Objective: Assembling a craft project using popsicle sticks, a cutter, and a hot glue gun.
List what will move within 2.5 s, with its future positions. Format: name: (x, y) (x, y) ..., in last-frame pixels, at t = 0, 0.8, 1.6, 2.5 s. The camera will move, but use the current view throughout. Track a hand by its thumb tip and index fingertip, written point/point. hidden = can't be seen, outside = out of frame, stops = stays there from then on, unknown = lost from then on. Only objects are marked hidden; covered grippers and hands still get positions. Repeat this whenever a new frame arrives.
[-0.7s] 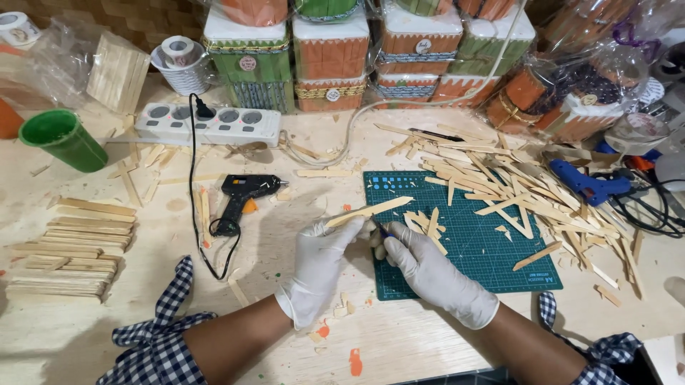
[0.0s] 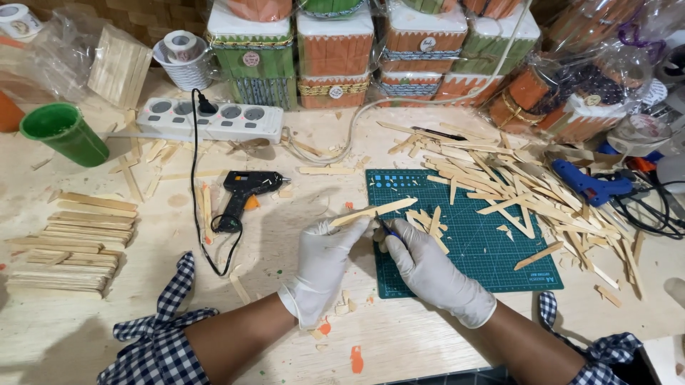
left hand: (377, 212)/(370, 215) (377, 214)/(374, 218) (367, 214)/(366, 215) (390, 217)/(386, 223)
right hand: (390, 235)/(379, 236) (389, 238)/(381, 235) (381, 234)/(376, 229) (370, 241)/(372, 219)

